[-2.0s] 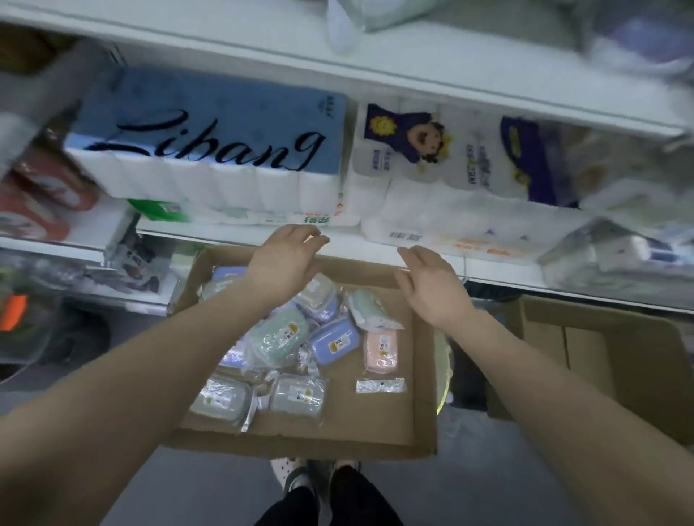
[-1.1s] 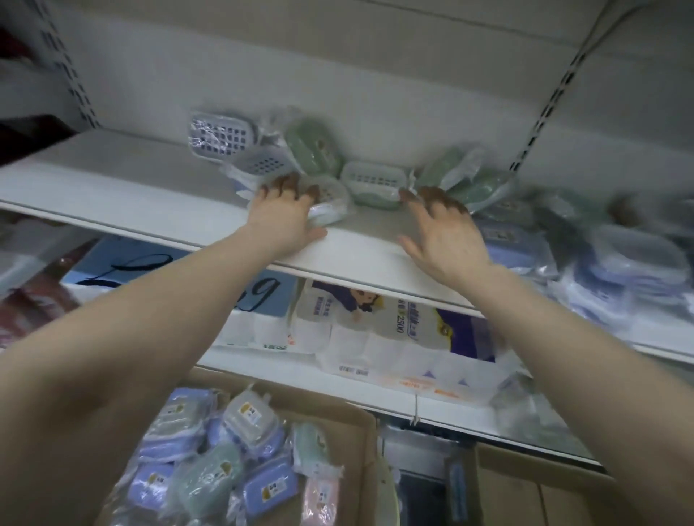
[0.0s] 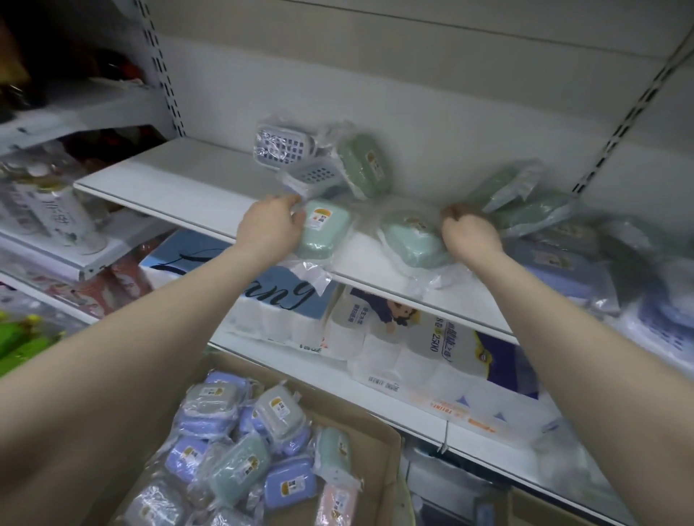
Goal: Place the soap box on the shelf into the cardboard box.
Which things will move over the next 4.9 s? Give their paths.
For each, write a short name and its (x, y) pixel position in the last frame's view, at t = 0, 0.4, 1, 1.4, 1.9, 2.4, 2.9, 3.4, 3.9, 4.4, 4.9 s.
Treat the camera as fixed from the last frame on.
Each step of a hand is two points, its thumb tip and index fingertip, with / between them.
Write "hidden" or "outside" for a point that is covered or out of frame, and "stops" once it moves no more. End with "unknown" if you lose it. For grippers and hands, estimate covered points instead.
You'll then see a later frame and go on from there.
green soap box: (322, 229) (319, 232) (216, 400) (185, 438) (202, 387) (180, 439) (176, 440) stops
green soap box: (412, 239) (387, 254) (303, 418) (253, 425) (252, 377) (251, 392) (267, 387) stops
purple soap box: (312, 177) (312, 177) (312, 177) (312, 177) (312, 177) (312, 177) (312, 177) (312, 177) (312, 177) (291, 182) (264, 197)
green soap box: (363, 165) (363, 165) (363, 165) (363, 165) (363, 165) (363, 165) (363, 165) (363, 165) (363, 165) (353, 166) (349, 185)
left hand: (303, 208)/(297, 194) (313, 272)/(290, 219) (201, 438)/(192, 390) (172, 469)/(165, 421) (193, 412)/(181, 382) (174, 464)/(160, 425) (181, 423)/(175, 390) (239, 299)/(239, 269) (310, 210)/(307, 173) (276, 195)/(276, 182) (220, 164)/(222, 183)
right hand: (444, 207)/(447, 214) (372, 284)/(406, 239) (288, 453)/(314, 408) (240, 459)/(260, 415) (235, 392)/(257, 368) (232, 408)/(251, 382) (247, 408)/(260, 377) (324, 323)/(327, 291) (369, 222)/(380, 185) (344, 184)/(375, 152) (357, 214)/(374, 191)

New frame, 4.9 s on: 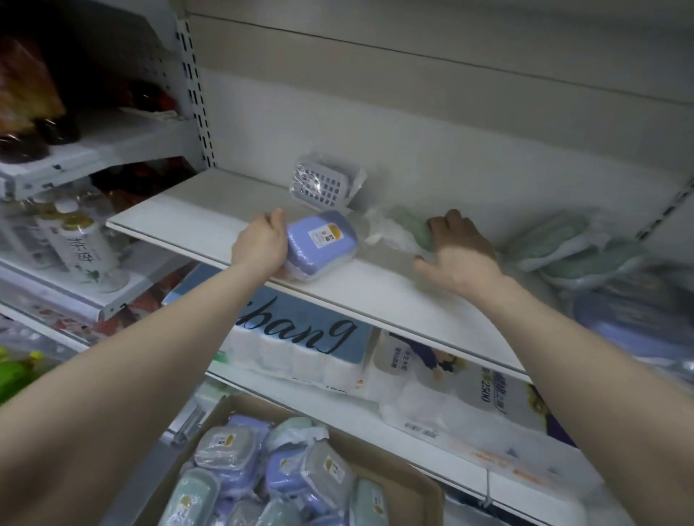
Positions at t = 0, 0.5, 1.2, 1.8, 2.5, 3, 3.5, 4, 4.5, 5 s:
purple soap box: (320, 242) (321, 269) (224, 503) outside outside stops
green soap box: (410, 230) (412, 284) (346, 518) outside outside stops
purple soap box: (321, 184) (321, 184) (321, 184) (321, 184) (321, 184) (321, 184) (321, 184) (324, 191) (418, 225) (406, 265)
green soap box: (548, 239) (548, 239) (548, 239) (548, 239) (548, 239) (548, 239) (548, 239) (548, 239) (532, 241) (487, 276)
left hand: (276, 208)/(272, 225) (322, 299)/(297, 253) outside/(211, 485) outside outside/(262, 500) (344, 332)/(355, 295) (357, 229)/(360, 187) (355, 221)/(363, 184) (426, 199)/(424, 175) (361, 241)/(361, 218)
right hand: (419, 261)/(435, 237) (411, 310)/(427, 269) outside/(365, 493) outside outside (455, 389)/(461, 342) (476, 287)/(484, 250) (506, 267)/(525, 237) (545, 255)/(543, 231) (508, 259)/(528, 275)

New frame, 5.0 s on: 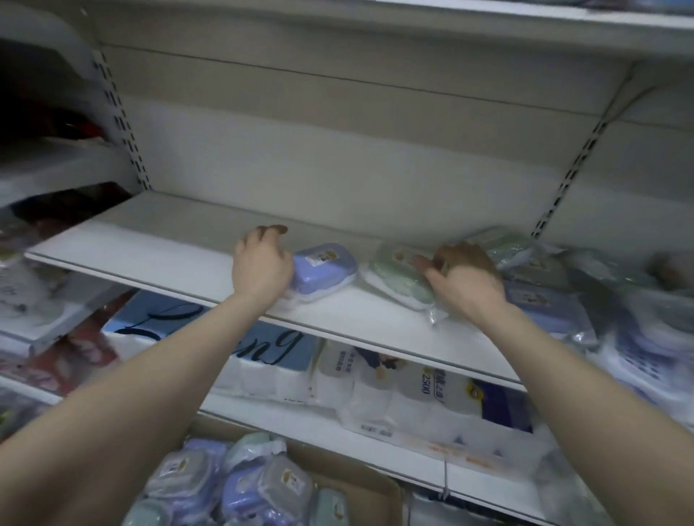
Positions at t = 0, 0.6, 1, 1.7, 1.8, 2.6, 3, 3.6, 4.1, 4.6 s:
purple soap box: (321, 270) (312, 298) (257, 460) outside outside outside stops
green soap box: (402, 273) (394, 304) (347, 478) outside outside outside stops
purple soap box: (544, 309) (544, 309) (544, 309) (544, 309) (544, 309) (544, 309) (544, 309) (541, 305) (502, 303) (493, 308)
purple soap box: (684, 327) (684, 327) (684, 327) (684, 327) (684, 327) (684, 327) (684, 327) (647, 304) (613, 290) (609, 281)
left hand: (280, 251)/(281, 229) (314, 329)/(291, 282) (257, 498)/(234, 437) outside outside (320, 516)/(336, 462) (473, 368)/(479, 318) (542, 331)/(517, 281) (508, 329)/(474, 280) (502, 329)/(462, 289)
right hand: (413, 256)/(437, 269) (389, 334)/(410, 285) (341, 515)/(365, 452) outside outside outside/(461, 484) (642, 378)/(659, 326) (664, 325)/(666, 299) (644, 268)/(637, 278) (596, 302)/(617, 263)

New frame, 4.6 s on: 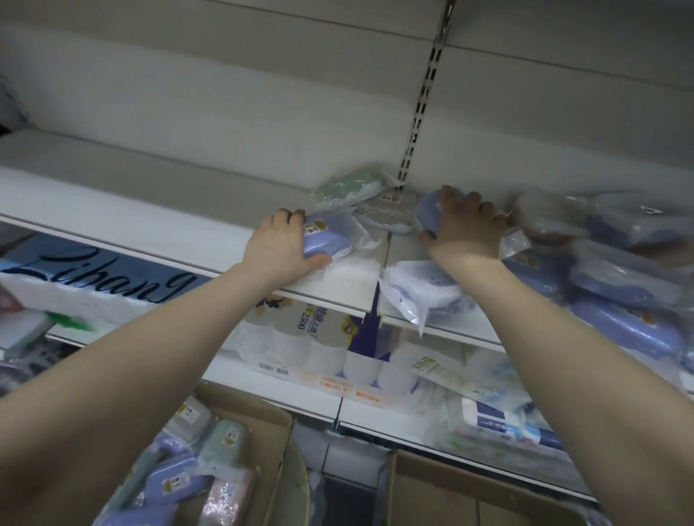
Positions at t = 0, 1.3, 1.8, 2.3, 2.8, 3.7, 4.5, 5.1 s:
purple soap box: (323, 236) (101, 299) (127, 514) (149, 498) (170, 484) stops
purple soap box: (442, 214) (219, 282) (234, 462) (254, 427) (260, 437) stops
purple soap box: (423, 286) (423, 286) (423, 286) (423, 286) (423, 286) (423, 286) (387, 237) (346, 251)
purple soap box: (535, 271) hidden hidden hidden hidden hidden (473, 267) (434, 264)
left hand: (329, 256)/(300, 219) (110, 329)/(79, 277) outside/(116, 502) (168, 493)/(191, 448) (164, 474)/(173, 429) (339, 287)/(345, 252) (377, 232)/(353, 204) (345, 277)/(327, 223)
right hand: (428, 233)/(450, 196) (212, 316)/(224, 255) (217, 482)/(248, 438) (240, 441)/(265, 404) (246, 447)/(262, 412) (458, 286)/(472, 244) (454, 274)/(478, 255) (427, 289)/(441, 244)

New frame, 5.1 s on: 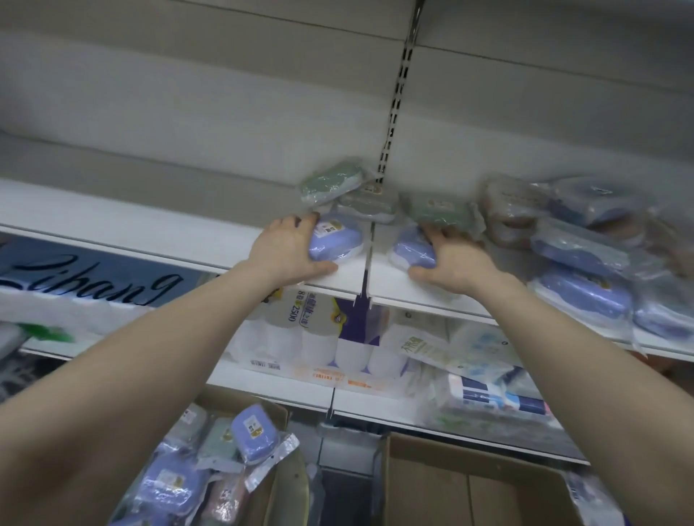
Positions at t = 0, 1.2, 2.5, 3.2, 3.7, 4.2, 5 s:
purple soap box: (334, 239) (117, 473) (143, 465) stops
purple soap box: (416, 247) (225, 435) (216, 434) stops
green soap box: (332, 182) (332, 182) (332, 182) (332, 182) (343, 189) (317, 203) (51, 460)
green soap box: (442, 213) (442, 213) (442, 213) (442, 213) (425, 210) (417, 232) (203, 415)
left hand: (335, 263)/(315, 214) (114, 507)/(97, 467) (176, 385)/(185, 356) (349, 212)/(339, 167) (346, 211)/(321, 165) (319, 237)/(292, 185) (66, 491)/(47, 434)
right hand: (411, 270)/(422, 229) (210, 466)/(233, 425) (275, 377)/(282, 342) (444, 245)/(459, 215) (419, 226)/(438, 205) (411, 245)/(433, 224) (193, 452)/(216, 389)

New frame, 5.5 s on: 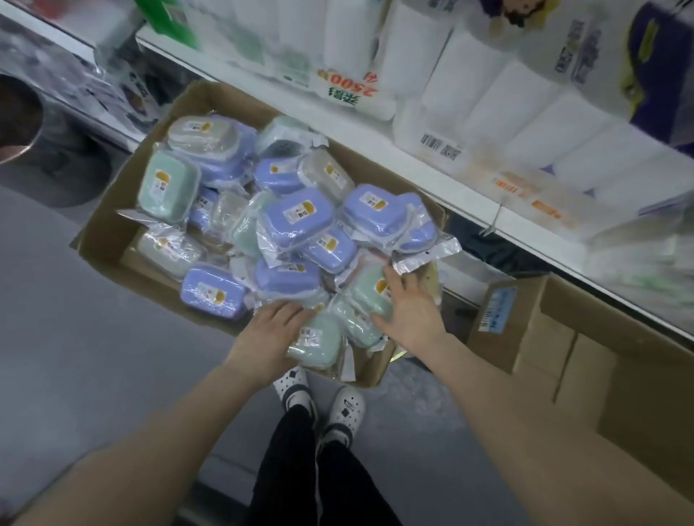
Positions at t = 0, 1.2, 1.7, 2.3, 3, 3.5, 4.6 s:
grey soap box: outside outside outside outside outside outside (299, 305)
purple soap box: outside outside outside outside outside outside (372, 271)
left hand: (291, 375)/(310, 317) (450, 137)/(479, 83) outside outside outside outside (282, 351)/(286, 288)
right hand: (371, 314)/(389, 265) (683, 178)/outside outside outside outside outside (370, 299)/(379, 251)

